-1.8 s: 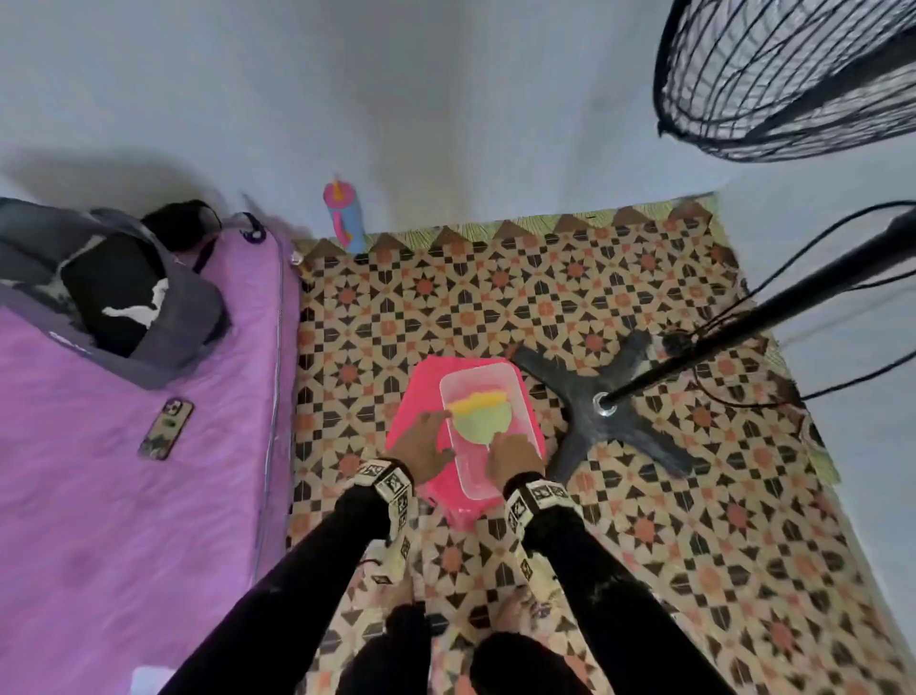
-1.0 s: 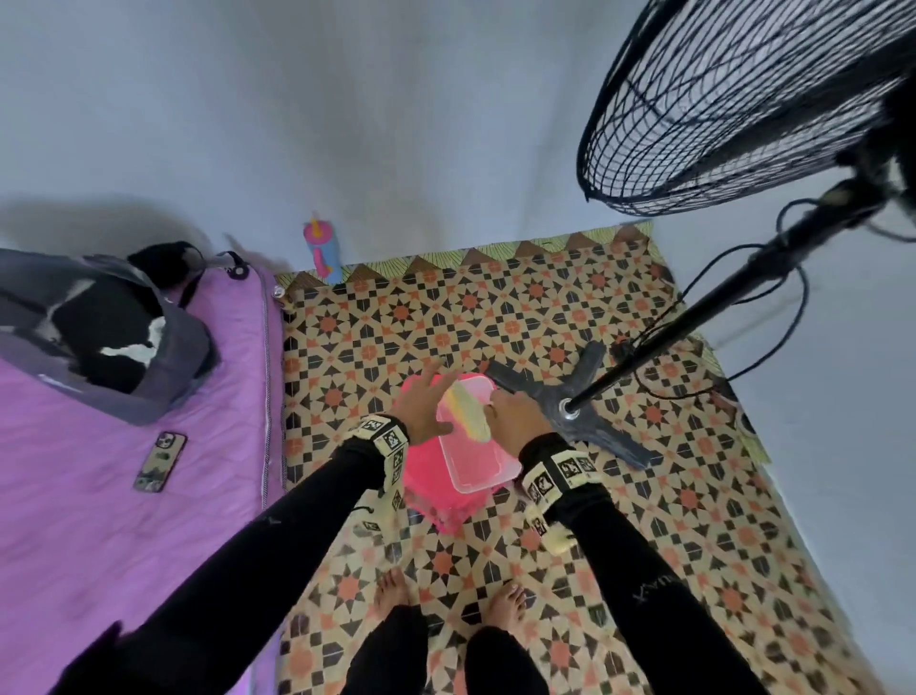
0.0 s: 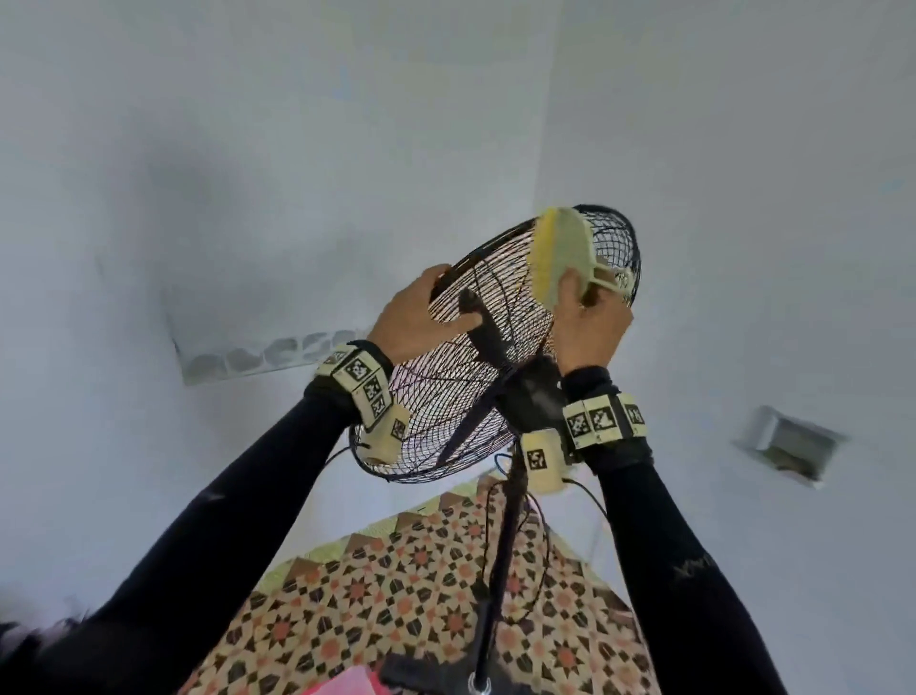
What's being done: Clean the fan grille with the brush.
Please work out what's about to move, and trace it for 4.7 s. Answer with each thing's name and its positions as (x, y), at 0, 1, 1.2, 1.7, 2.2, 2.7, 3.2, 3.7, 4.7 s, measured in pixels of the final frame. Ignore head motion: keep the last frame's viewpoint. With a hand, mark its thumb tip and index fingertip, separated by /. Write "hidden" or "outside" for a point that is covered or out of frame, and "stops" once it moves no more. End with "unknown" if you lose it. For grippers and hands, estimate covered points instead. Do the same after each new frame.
pale green brush with yellow bristles: (565, 258) (515, 249) (529, 246) (504, 263) (533, 264) (525, 284) (516, 299) (519, 312) (532, 327)
left hand: (479, 316)/(451, 270) (510, 303)/(476, 250) (513, 303)/(476, 247) (510, 305)/(470, 278) (513, 309)/(468, 248) stops
right hand: (573, 272)/(570, 275) (534, 286)/(522, 245) (543, 266)/(529, 231) (517, 283)/(493, 252) (546, 294)/(544, 260) (536, 320)/(536, 297) (536, 331)/(532, 313) (536, 348)/(535, 322) (544, 363)/(548, 336)

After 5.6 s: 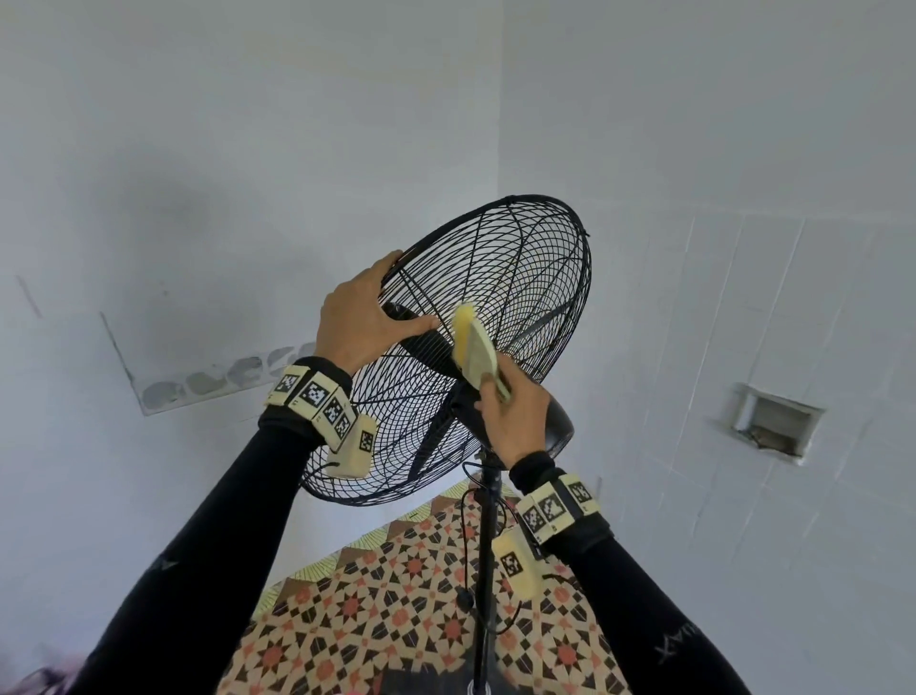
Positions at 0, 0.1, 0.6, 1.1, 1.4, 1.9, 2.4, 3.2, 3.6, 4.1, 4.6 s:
pale green brush with yellow bristles: (475, 348) (513, 326) (503, 348) (508, 358) (477, 377) (490, 372) (512, 358) (485, 350) (429, 266) (398, 279) (414, 299)
left hand: (441, 319)/(398, 254) (445, 319)/(401, 253) (443, 318)/(399, 253) (444, 318)/(399, 253) (441, 318)/(396, 254) (443, 319)/(397, 255) (447, 321)/(403, 255) (427, 341)/(398, 254) stops
right hand: (487, 375)/(489, 347) (514, 359)/(520, 336) (501, 381)/(510, 358) (511, 382)/(513, 369) (491, 391)/(492, 378) (500, 393)/(503, 377) (522, 377)/(521, 367) (500, 365)/(514, 340) (456, 266)/(464, 250) (414, 296)/(424, 277) (437, 338)/(431, 292)

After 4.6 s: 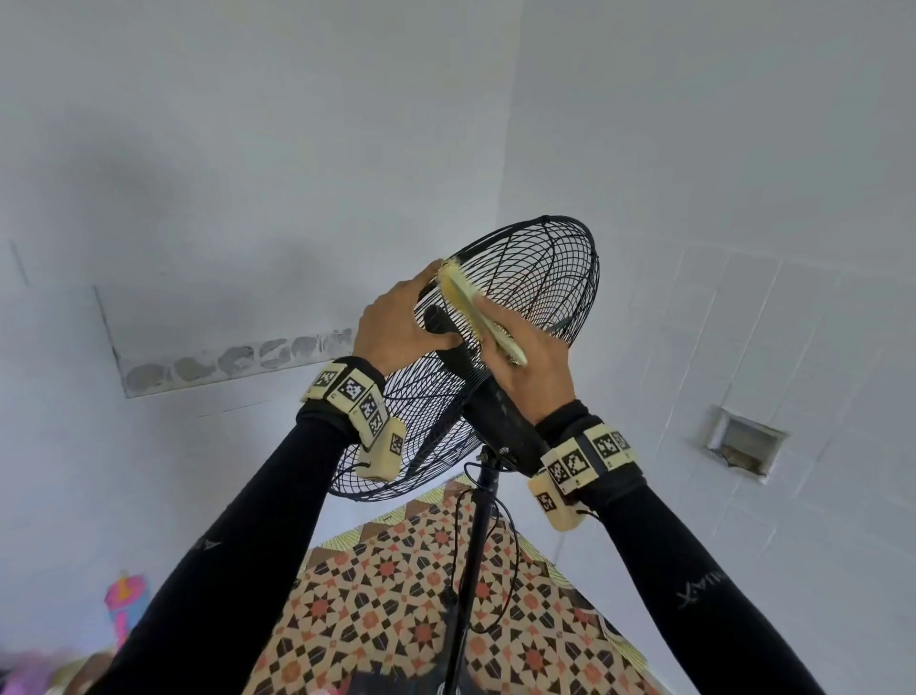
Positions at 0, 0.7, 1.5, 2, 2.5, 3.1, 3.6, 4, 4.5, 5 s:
pale green brush with yellow bristles: (468, 301) (493, 347) (487, 333) (491, 354) (500, 370) (507, 357) (507, 360) (506, 363) (492, 266) (500, 335)
black pedestal fan with wire grille: (465, 360) (460, 364) (470, 354) (475, 351) (483, 351) (482, 351) (475, 350) (466, 353) (456, 358) (456, 361)
left hand: (463, 338)/(435, 262) (465, 337)/(438, 258) (462, 337)/(433, 261) (460, 338)/(434, 261) (466, 337)/(435, 263) (459, 339)/(432, 261) (460, 337)/(433, 260) (455, 341)/(430, 263) (420, 382)/(385, 306) (416, 379)/(381, 306)
right hand: (484, 338)/(487, 296) (520, 369)/(521, 329) (494, 391)/(512, 335) (493, 404)/(511, 351) (495, 407)/(520, 358) (507, 385)/(533, 345) (517, 391)/(539, 352) (514, 384)/(538, 346) (502, 302)/(517, 277) (507, 353)/(523, 341)

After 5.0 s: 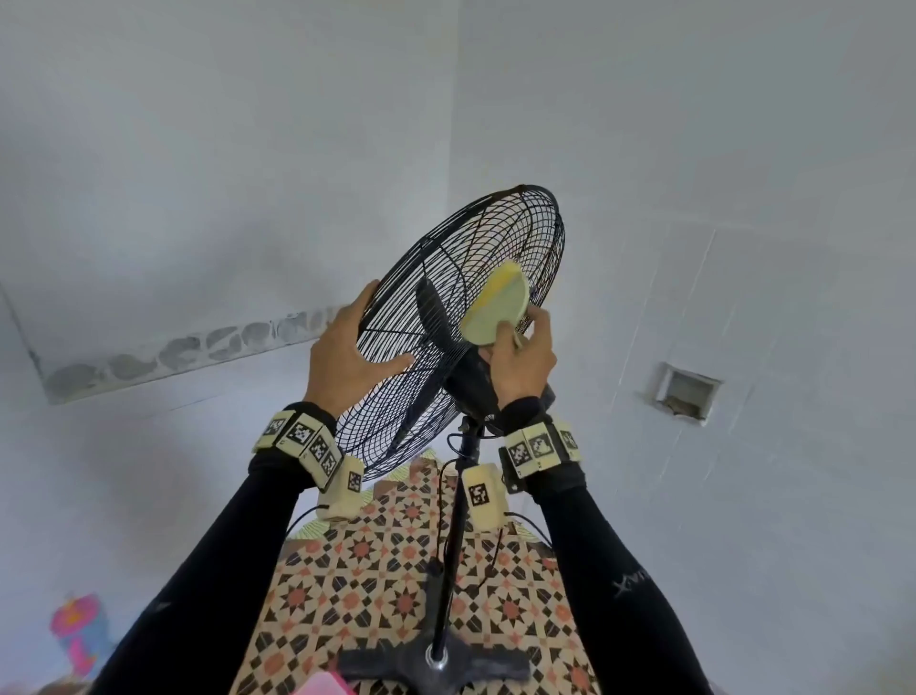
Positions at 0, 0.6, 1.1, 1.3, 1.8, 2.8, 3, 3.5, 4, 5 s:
pale green brush with yellow bristles: (495, 305) (501, 258) (438, 244) (368, 355) (351, 377) (408, 369) (464, 290) (458, 299) (461, 315) (479, 315)
black pedestal fan with wire grille: (452, 334) (451, 336) (437, 338) (442, 322) (441, 329) (459, 323) (465, 317) (471, 311) (476, 318) (490, 323)
left hand: (414, 354)/(372, 282) (417, 360)/(376, 284) (402, 385)/(357, 309) (388, 379)/(361, 335) (384, 397)/(389, 363) (365, 336)/(355, 320) (359, 334)/(351, 314) (356, 333)/(350, 319) (357, 336)/(355, 323) (404, 298)/(389, 304)
right hand: (504, 322)/(517, 309) (516, 288)/(540, 271) (448, 286)/(434, 244) (398, 391)/(350, 363) (403, 415)/(336, 385) (443, 406)/(427, 406) (485, 332)/(484, 345) (474, 364)/(472, 314) (493, 363)/(488, 337) (495, 365)/(498, 331)

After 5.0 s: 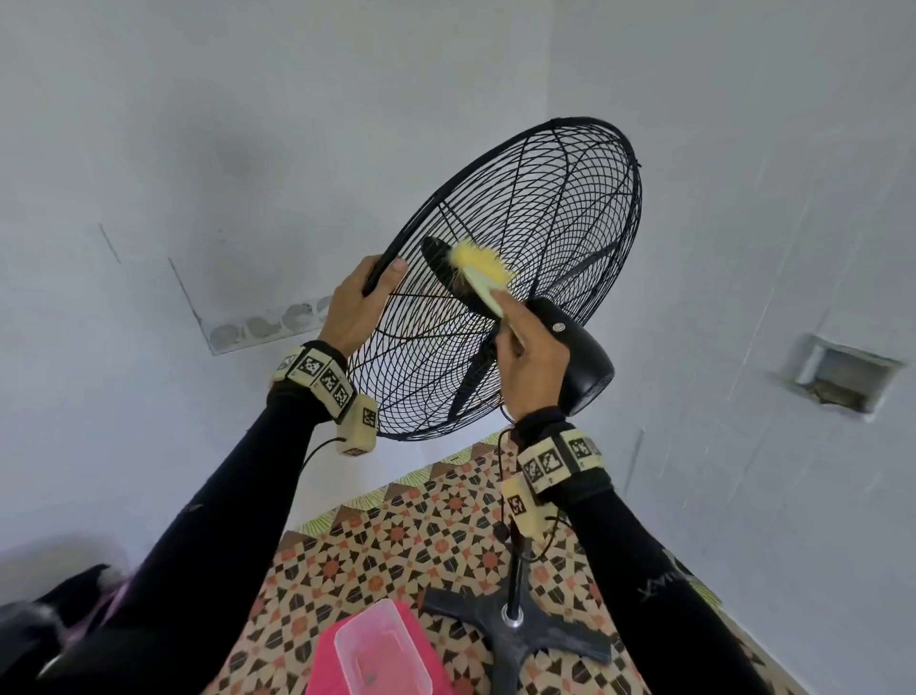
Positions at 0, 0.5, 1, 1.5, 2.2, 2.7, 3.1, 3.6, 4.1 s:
pale green brush with yellow bristles: (482, 275) (474, 303) (513, 299) (490, 327) (497, 297) (473, 320) (480, 318) (479, 333) (479, 347)
black pedestal fan with wire grille: (507, 284) (501, 280) (498, 267) (503, 280) (509, 269) stops
left hand: (400, 260)/(402, 267) (399, 262)/(399, 267) (398, 265)/(397, 265) (398, 265)/(399, 266) (399, 269)/(397, 270) (398, 270)/(397, 268) (397, 270)/(399, 268) (410, 286)/(397, 283) (420, 288)/(399, 278)
right hand: (503, 330)/(502, 293) (493, 352)/(496, 316) (532, 323)/(558, 304) (519, 316)/(508, 328) (513, 318)/(510, 316) (484, 342)/(481, 336) (490, 338)/(489, 336) (494, 351)/(489, 348) (493, 361)/(492, 361)

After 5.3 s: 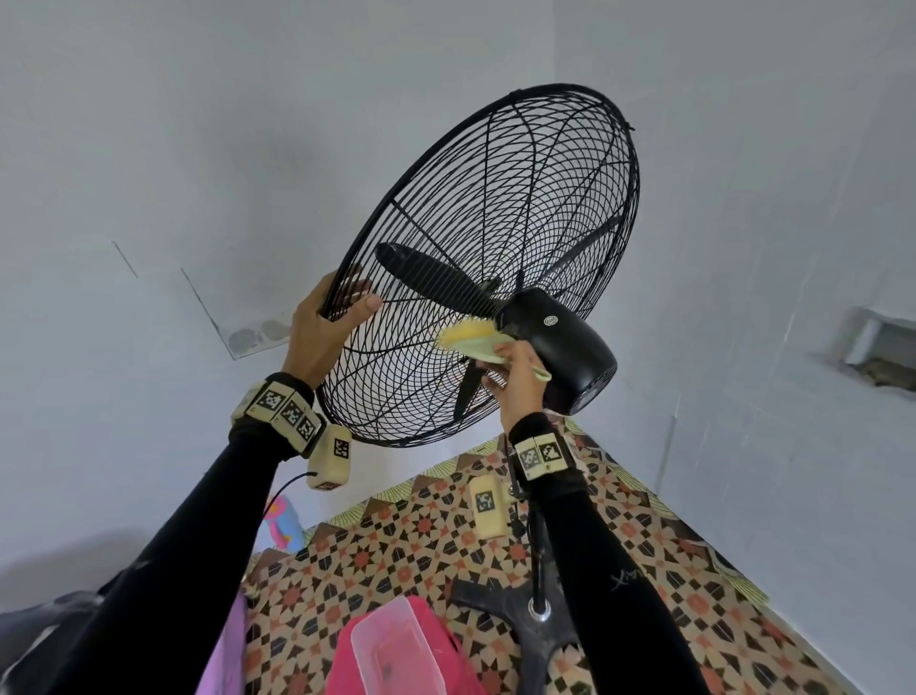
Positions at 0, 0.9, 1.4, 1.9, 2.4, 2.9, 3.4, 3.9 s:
pale green brush with yellow bristles: (478, 341) (515, 312) (514, 305) (500, 316) (482, 352) (485, 352) (480, 344) (469, 345)
right hand: (501, 352)/(501, 351) (536, 319)/(530, 323) (496, 329)/(497, 332) (475, 346)/(478, 342) (481, 354)/(481, 361) (511, 351)/(502, 354) (500, 354)/(500, 352) (487, 357)/(489, 357)

